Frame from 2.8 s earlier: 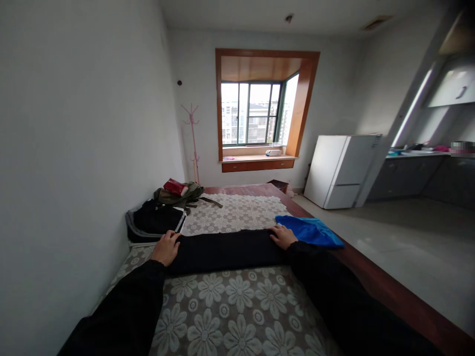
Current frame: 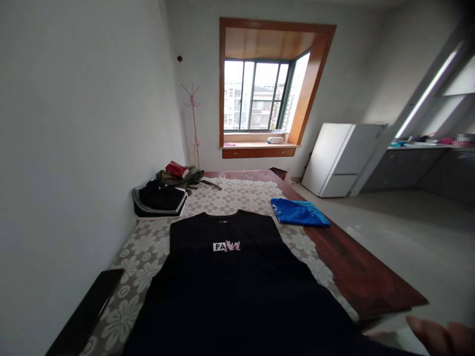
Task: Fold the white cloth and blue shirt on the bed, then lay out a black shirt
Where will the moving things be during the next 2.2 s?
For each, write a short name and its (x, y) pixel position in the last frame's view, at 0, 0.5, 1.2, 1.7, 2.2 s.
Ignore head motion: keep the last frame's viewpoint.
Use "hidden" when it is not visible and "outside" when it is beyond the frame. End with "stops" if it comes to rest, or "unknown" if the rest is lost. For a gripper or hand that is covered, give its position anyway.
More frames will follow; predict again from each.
black sleeveless shirt with pink and white logo: (234, 282) (234, 282) (234, 282) (228, 263) (231, 254)

